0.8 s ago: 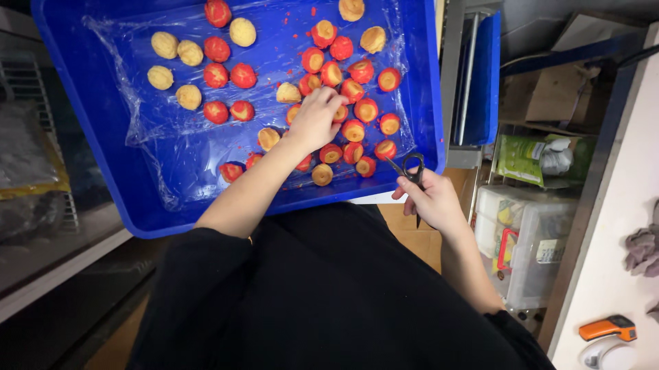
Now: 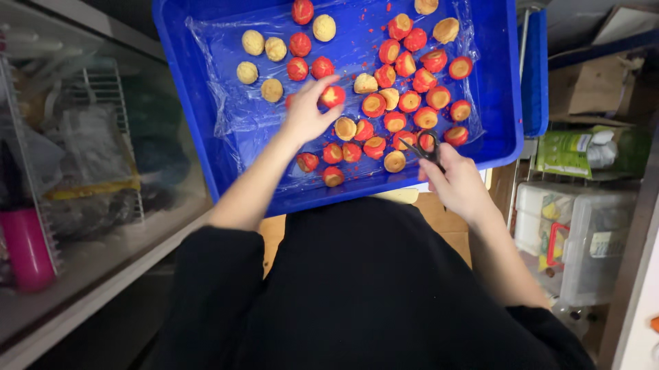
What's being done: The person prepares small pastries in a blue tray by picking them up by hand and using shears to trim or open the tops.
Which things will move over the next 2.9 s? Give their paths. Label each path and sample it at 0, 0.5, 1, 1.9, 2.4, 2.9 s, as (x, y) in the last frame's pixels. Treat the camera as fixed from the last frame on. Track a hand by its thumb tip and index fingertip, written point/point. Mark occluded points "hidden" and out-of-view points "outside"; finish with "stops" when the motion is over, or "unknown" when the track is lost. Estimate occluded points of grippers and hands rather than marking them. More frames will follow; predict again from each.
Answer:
black shears: (426, 150) (390, 137) (399, 139) (419, 140) (427, 138) (496, 118)
red-coated small pastry: (332, 97) (360, 126) (378, 134) (401, 133) (411, 129) (425, 104)
left hand: (340, 109)/(335, 81) (352, 110)/(373, 112) (373, 121)/(390, 121) (397, 119)/(411, 124) (412, 113)/(424, 118) (421, 88)/(432, 91)
right hand: (424, 162)/(430, 164) (390, 154)/(401, 160) (399, 156)/(410, 160) (420, 158)/(431, 163) (431, 155)/(440, 159) (491, 134)/(496, 146)

